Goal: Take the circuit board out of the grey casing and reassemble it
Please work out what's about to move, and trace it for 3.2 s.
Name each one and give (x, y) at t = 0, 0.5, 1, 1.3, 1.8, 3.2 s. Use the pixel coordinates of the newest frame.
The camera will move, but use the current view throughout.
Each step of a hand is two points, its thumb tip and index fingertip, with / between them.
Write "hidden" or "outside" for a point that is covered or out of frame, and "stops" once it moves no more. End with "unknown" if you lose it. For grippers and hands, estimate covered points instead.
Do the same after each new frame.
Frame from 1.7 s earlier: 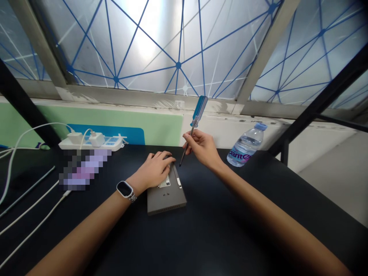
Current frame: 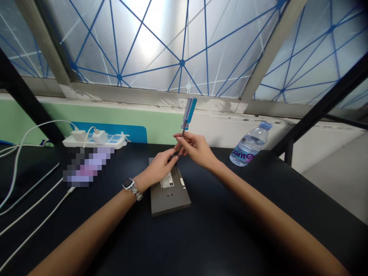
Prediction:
right hand: (177, 139)/(173, 139) (177, 140)/(182, 141) (177, 140)/(175, 141) (177, 140)/(182, 142) (176, 143)/(173, 141) (177, 141)/(180, 144)

